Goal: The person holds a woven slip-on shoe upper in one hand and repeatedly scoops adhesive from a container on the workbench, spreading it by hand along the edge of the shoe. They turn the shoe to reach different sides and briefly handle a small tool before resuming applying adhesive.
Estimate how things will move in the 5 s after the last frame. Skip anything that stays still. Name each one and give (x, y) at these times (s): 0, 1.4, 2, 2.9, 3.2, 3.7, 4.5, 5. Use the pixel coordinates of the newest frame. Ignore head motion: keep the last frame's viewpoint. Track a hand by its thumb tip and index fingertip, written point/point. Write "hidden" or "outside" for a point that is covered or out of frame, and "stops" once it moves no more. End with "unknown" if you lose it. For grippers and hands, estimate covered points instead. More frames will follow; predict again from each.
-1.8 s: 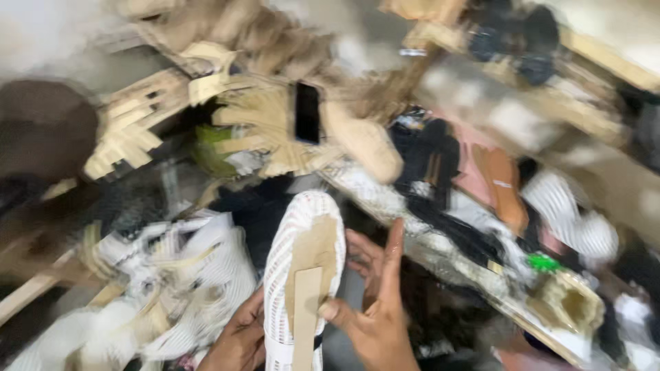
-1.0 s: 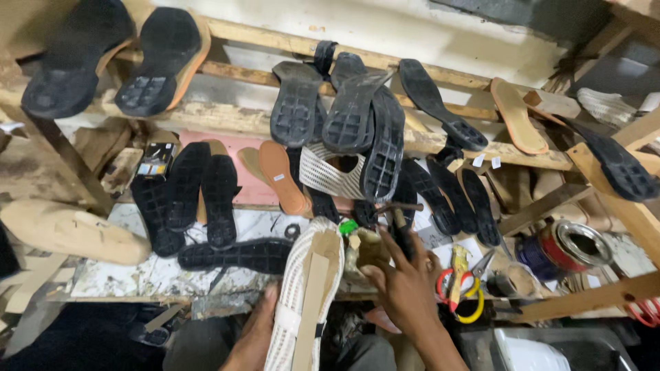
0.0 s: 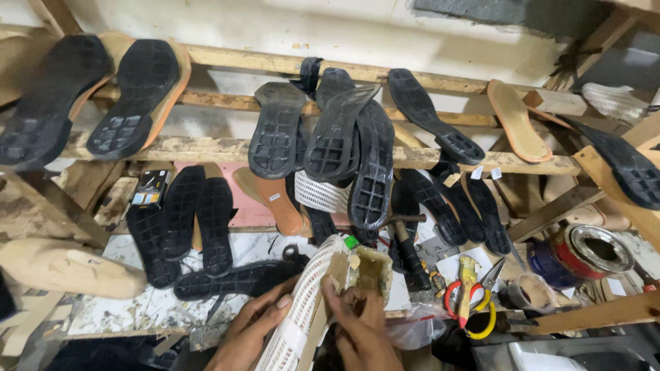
white woven slip-on shoe: (307, 314) (302, 330) (280, 328) (294, 322) (289, 320) (288, 322) (276, 321) (280, 309)
left hand: (287, 298)/(303, 279) (286, 305)/(301, 279) (255, 296)/(291, 303) (277, 297)/(294, 274) (277, 293)/(290, 270) (278, 298)/(288, 277) (260, 285)/(286, 292) (260, 293)/(282, 275)
right hand: (341, 335)/(325, 297) (326, 358)/(309, 345) (338, 357)/(304, 329) (332, 363)/(312, 325) (326, 363)/(304, 334) outside/(295, 370) (332, 347)/(294, 322) (376, 292)/(377, 281)

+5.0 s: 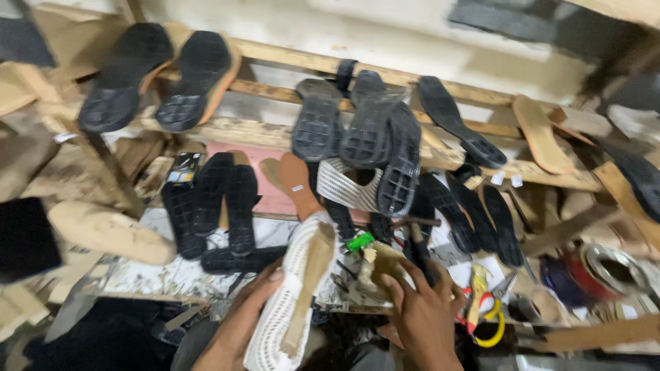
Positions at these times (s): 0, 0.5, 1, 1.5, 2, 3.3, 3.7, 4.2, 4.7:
white woven slip-on shoe: (293, 294) (308, 293) (306, 296) (304, 297) (263, 267) (293, 273) (294, 274) (292, 273) (288, 270)
left hand: (277, 275)/(297, 262) (300, 275)/(309, 255) (302, 277)/(308, 254) (299, 273)/(310, 258) (258, 296)/(263, 272) (288, 301)/(291, 255) (291, 305)/(292, 255) (292, 308)/(290, 251) (286, 299)/(287, 245)
right hand: (386, 289)/(387, 280) (334, 341)/(315, 322) (321, 347)/(312, 329) (320, 353)/(308, 340) (276, 308)/(309, 249) (328, 308)/(311, 272) (325, 297)/(313, 275) (321, 297)/(313, 292) (337, 298)/(309, 286)

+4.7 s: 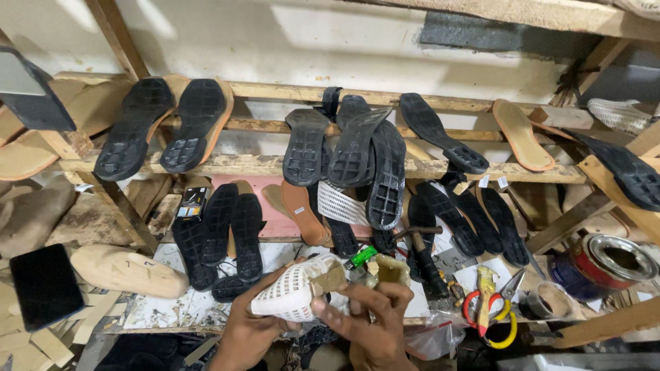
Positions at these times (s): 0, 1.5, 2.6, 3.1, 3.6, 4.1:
white woven slip-on shoe: (296, 291) (317, 309) (303, 319) (299, 306) (307, 312) (307, 312)
left hand: (297, 320)/(293, 267) (304, 267)/(313, 257) (299, 268)/(324, 280) (285, 284)/(297, 269) (305, 282)/(321, 267) (303, 280)/(315, 267)
right hand: (345, 314)/(316, 304) (364, 291)/(338, 252) (366, 307)/(329, 286) (379, 296)/(384, 285) (366, 309)/(347, 272) (376, 306)/(340, 282)

